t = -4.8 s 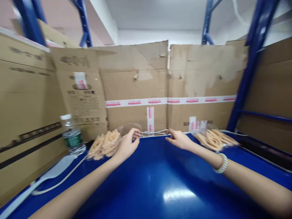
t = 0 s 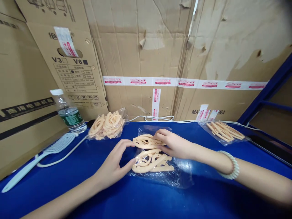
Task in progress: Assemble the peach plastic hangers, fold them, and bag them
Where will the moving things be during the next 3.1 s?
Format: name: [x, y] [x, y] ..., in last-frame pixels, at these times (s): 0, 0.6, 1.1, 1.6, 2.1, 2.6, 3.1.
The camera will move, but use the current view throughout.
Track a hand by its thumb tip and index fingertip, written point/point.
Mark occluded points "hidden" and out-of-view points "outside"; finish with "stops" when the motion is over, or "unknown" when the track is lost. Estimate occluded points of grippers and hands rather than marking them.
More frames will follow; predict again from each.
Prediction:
bunch of folded peach hangers: [146, 142] [146, 142] [147, 143] [164, 107] [194, 129] [174, 132] [174, 132]
left hand: [135, 156]/[137, 145] [134, 169]/[141, 166] [134, 170]/[142, 167] [134, 170]/[142, 167] [134, 168]/[143, 167] [135, 167]/[141, 169] [135, 168]/[140, 173]
right hand: [158, 146]/[152, 143] [146, 142]/[147, 134] [144, 145]/[147, 141] [170, 108]/[170, 107] [189, 129]/[188, 127] [168, 142]/[164, 147] [155, 163]/[154, 156]

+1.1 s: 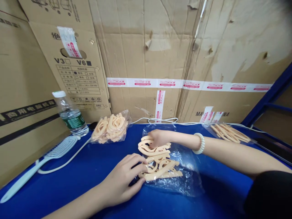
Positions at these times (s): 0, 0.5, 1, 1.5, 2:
bunch of folded peach hangers: [153, 147] [172, 110] [201, 133] [184, 136] [184, 136]
left hand: [142, 176]/[150, 173] [142, 176]/[150, 174] [142, 174]/[151, 173] [143, 173]/[149, 175] [143, 174]/[149, 179]
right hand: [150, 149]/[153, 145] [178, 111]/[177, 110] [196, 132]/[195, 130] [178, 147]/[174, 152] [163, 169]/[161, 160]

